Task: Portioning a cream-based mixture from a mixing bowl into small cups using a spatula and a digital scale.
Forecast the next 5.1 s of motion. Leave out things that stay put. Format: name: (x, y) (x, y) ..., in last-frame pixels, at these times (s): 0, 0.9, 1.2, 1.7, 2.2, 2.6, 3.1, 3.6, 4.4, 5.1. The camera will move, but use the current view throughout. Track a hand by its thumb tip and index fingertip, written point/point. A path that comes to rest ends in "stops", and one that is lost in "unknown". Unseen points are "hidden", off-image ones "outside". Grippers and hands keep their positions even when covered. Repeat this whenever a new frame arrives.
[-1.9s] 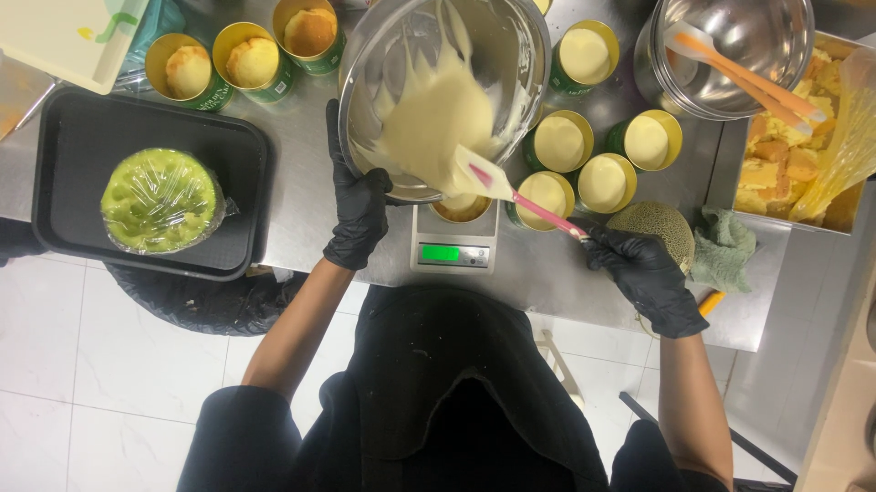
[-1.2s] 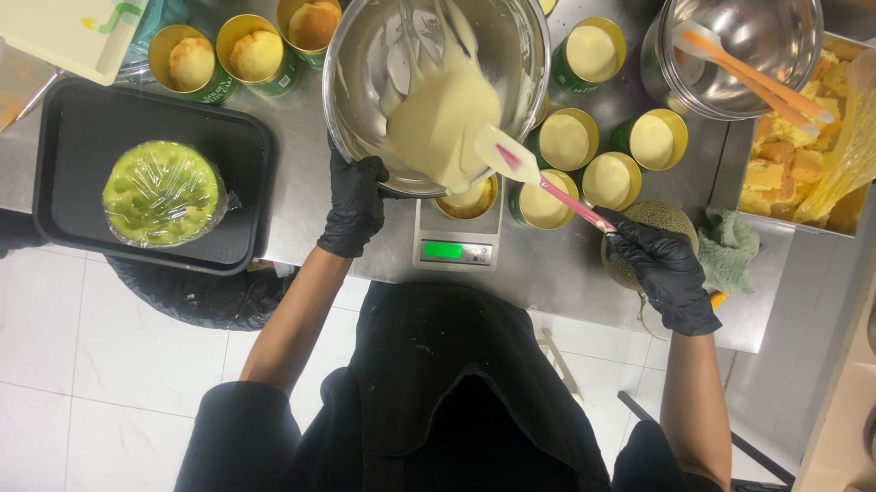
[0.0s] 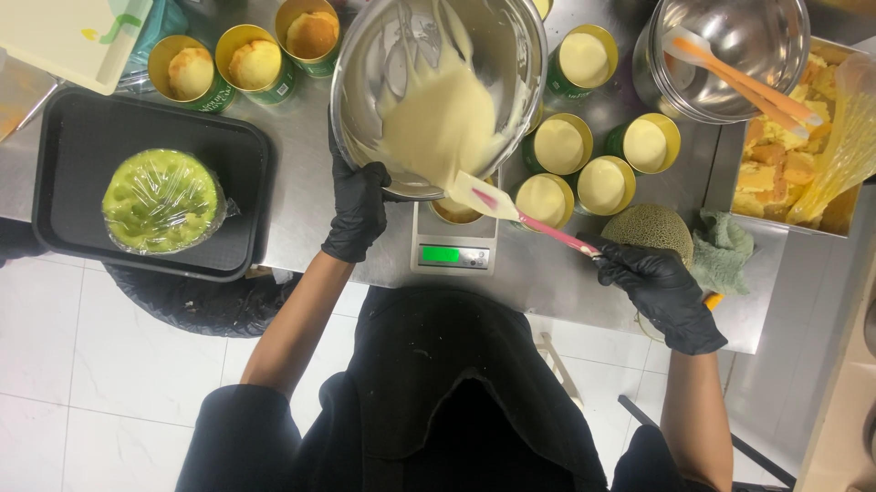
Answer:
steel mixing bowl of cream: (438, 90) (429, 83) (430, 81) (421, 71) (415, 72) (420, 72) (358, 109) (328, 155) stops
pink-handled spatula: (521, 217) (548, 190) (542, 189) (504, 214) (517, 205) (522, 179) (359, 137) stops
green and gold tin cup: (458, 209) (458, 209) (458, 209) (458, 209) (458, 209) (458, 209) (458, 209) (467, 212) (485, 226) (501, 196)
left hand: (379, 174)/(350, 121) (376, 161)/(364, 123) (376, 157)/(365, 124) (383, 156)/(366, 120) (361, 159)/(320, 101) (382, 166)/(325, 101) (342, 198)/(344, 183) (332, 225)/(342, 212) (333, 231)/(344, 215) (335, 231)/(343, 217)
right hand: (607, 272)/(597, 245) (613, 253)/(613, 225) (600, 248)/(600, 226) (575, 264)/(564, 238) (589, 251)/(581, 230) (598, 244)/(589, 212) (500, 215)/(504, 174) (489, 235)/(491, 229) (504, 251)/(511, 228) (517, 234)/(542, 188)

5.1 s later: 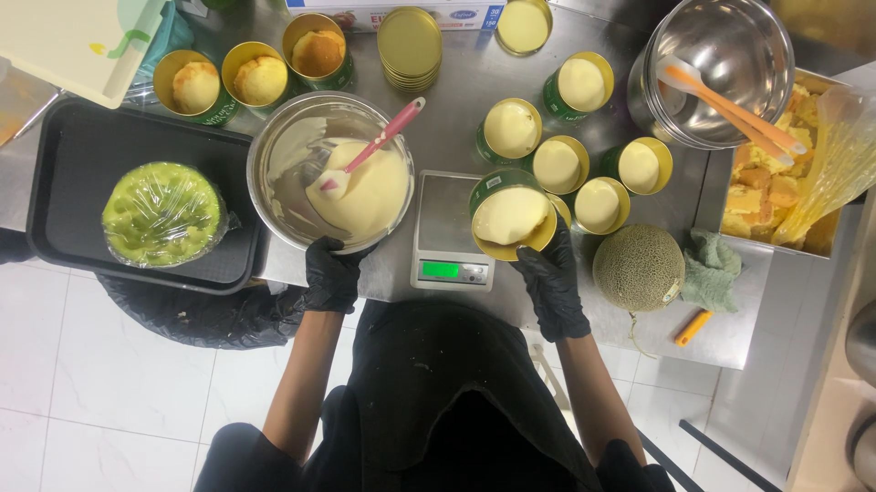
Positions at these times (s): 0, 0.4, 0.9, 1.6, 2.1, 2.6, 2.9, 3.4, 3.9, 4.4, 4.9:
steel mixing bowl of cream: (330, 172) (330, 172) (328, 172) (328, 171) (329, 172) (326, 196) (324, 201) (321, 218) (309, 216) (321, 197) (318, 171)
green and gold tin cup: (511, 216) (491, 208) (489, 209) (487, 224) (493, 208) (447, 116) (463, 88) stops
green and gold tin cup: (318, 51) (318, 51) (318, 51) (318, 51) (318, 51) (318, 51) (318, 51) (300, 42) (403, 126) (487, 236) (487, 236)
left hand: (336, 243)/(344, 229) (335, 242)/(341, 229) (333, 242)/(340, 227) (335, 242)/(346, 224) (337, 242)/(346, 221) (360, 261)/(341, 263) (358, 273)/(356, 264) (343, 285)/(342, 265) (330, 280)/(333, 249) (332, 270)/(334, 255) (325, 256)/(326, 245)
right hand: (518, 250)/(542, 205) (501, 243)/(508, 205) (512, 240)/(509, 211) (503, 255)/(518, 210) (513, 236)/(514, 208) (463, 128)/(466, 125) (424, 149)/(424, 142) (352, 109)/(323, 60) (446, 165)/(438, 151) (521, 254)/(521, 233) (702, 283)/(740, 273)

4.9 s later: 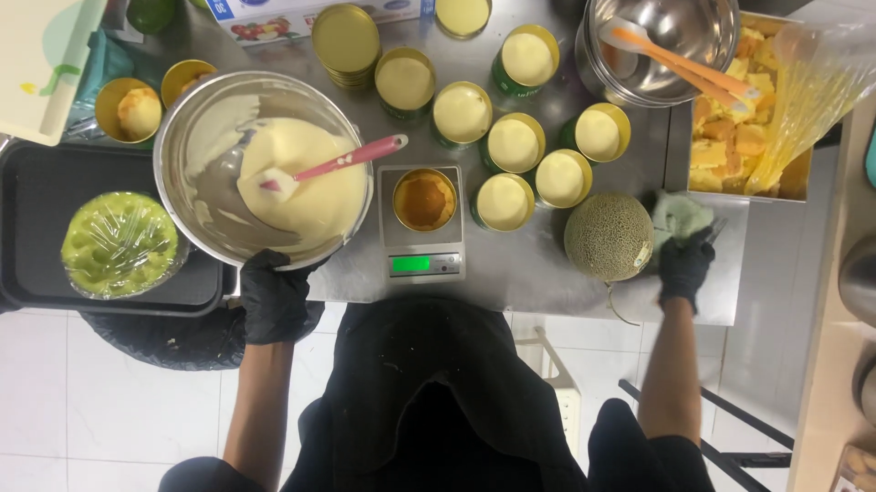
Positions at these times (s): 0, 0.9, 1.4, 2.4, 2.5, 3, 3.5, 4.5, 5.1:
steel mixing bowl of cream: (263, 171) (337, 136) (394, 123) (404, 112) (400, 110) (400, 109) (393, 106) (401, 109) (404, 105)
pink-handled spatula: (331, 164) (331, 164) (435, 162) (493, 203) (499, 208) (497, 182) (502, 211) (490, 195) (508, 194)
green cloth: (682, 221) (647, 211) (657, 233) stops
left hand: (282, 257)/(283, 246) (318, 234)/(313, 223) (347, 217)/(279, 144) (350, 208)/(282, 133) (349, 200)/(281, 133) (348, 197)/(279, 134) (345, 190)/(283, 133) (349, 202)/(282, 131) (354, 193)/(293, 130)
right hand: (675, 243)/(711, 230) (624, 217)/(635, 186) (495, 209)/(478, 170) (555, 252)/(542, 235) (565, 254)/(551, 236) (557, 244)/(546, 212) (566, 262)/(557, 236) (546, 249)/(540, 223) (567, 254)/(564, 227)

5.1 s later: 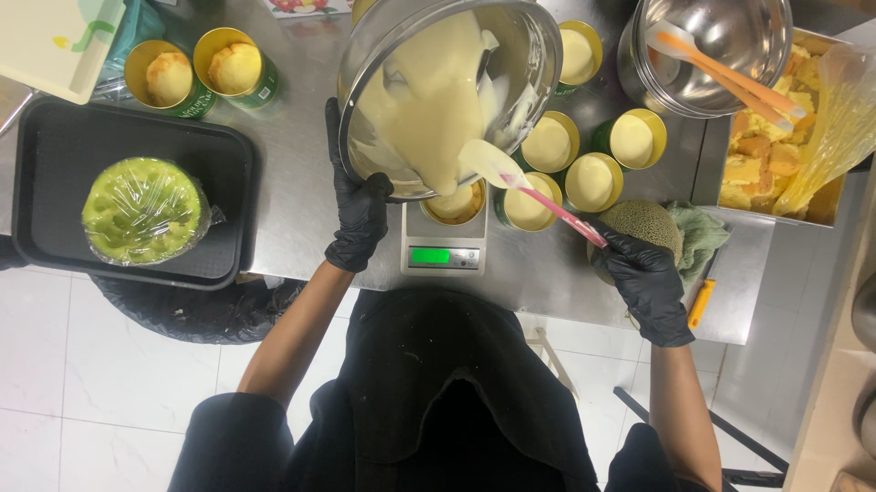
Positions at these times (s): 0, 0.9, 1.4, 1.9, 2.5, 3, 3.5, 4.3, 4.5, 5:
steel mixing bowl of cream: (449, 93) (454, 97) (455, 93) (426, 82) (424, 80) (418, 69) (390, 67) (403, 88) (353, 119) (301, 180)
pink-handled spatula: (534, 193) (534, 181) (517, 213) (538, 197) (560, 179) (507, 207) (510, 210) (480, 156) (319, 135) (319, 135)
left hand: (391, 179)/(337, 111) (394, 183)/(335, 115) (398, 175)/(344, 112) (375, 163)/(365, 131) (372, 162)/(370, 139) (386, 160)/(378, 131) (354, 153)/(334, 120) (371, 179)/(355, 140) (355, 221)/(352, 213) (318, 251)/(326, 231)
right hand: (599, 256)/(598, 229) (593, 241)/(590, 210) (592, 257)/(582, 239) (607, 259)/(608, 229) (623, 249)/(624, 216) (567, 261)/(565, 231) (569, 263)/(565, 237) (552, 215)/(549, 141) (510, 189)/(514, 153) (477, 219)/(468, 228)

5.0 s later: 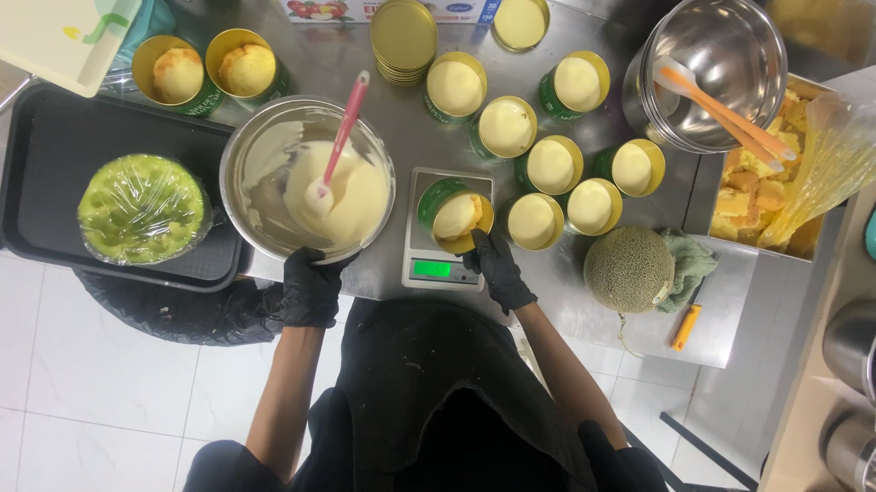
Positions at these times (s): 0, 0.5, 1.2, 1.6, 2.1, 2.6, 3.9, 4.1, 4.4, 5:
green and gold tin cup: (454, 217) (448, 233) (476, 235) (438, 237) (431, 199) (465, 203) (430, 228) (427, 218) (445, 198) (423, 124)
left hand: (318, 253)/(326, 233) (429, 255)/(415, 203) (452, 222)/(469, 227) (435, 227)/(420, 227) (433, 225)/(402, 177) (424, 201)/(456, 196) (418, 227)/(407, 221) (417, 226)/(403, 208) (421, 221)/(428, 185) (419, 140)/(421, 133)
right hand: (477, 230)/(467, 238) (477, 248)/(480, 226) (563, 245)/(554, 246) (700, 271)/(703, 276) (658, 268)/(662, 266) (652, 270)/(656, 271) (640, 280)/(643, 272) (647, 277)/(644, 270) (635, 277)/(641, 274) (631, 278)/(641, 273)

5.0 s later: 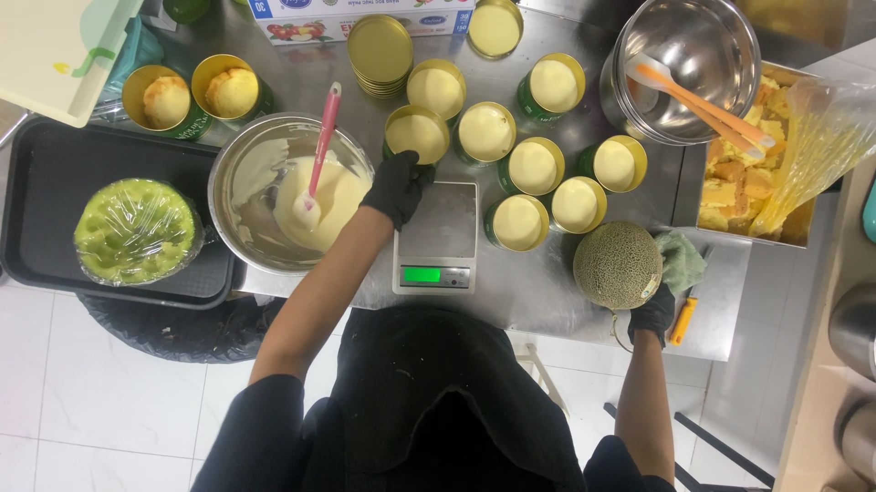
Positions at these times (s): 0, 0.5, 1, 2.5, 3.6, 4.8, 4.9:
steel mixing bowl of cream: (292, 194) (292, 194) (292, 194) (292, 194) (292, 194) (372, 164) (390, 166)
pink-handled spatula: (320, 154) (320, 154) (320, 154) (320, 154) (320, 154) (320, 154) (449, 214)
green and gold tin cup: (416, 137) (426, 130) (435, 135) (435, 135) (435, 135) hidden hidden
green and gold tin cup: (230, 90) (230, 90) (242, 94) (448, 241) stops
green cloth: (682, 261) (682, 255) (691, 264) (611, 347) (532, 311) (518, 313) (518, 313)
left hand: (414, 152)/(416, 145) (420, 126)/(414, 120) (232, 104)/(214, 116) (554, 323)/(551, 314) (358, 286)/(358, 260) (342, 250)/(331, 214) (351, 250)/(337, 209)
right hand: (635, 277)/(646, 272) (636, 272)/(649, 268) (648, 279)/(656, 278) (635, 364)/(654, 329) (536, 277)/(552, 268) (507, 261)/(519, 223) (516, 243)/(529, 208)

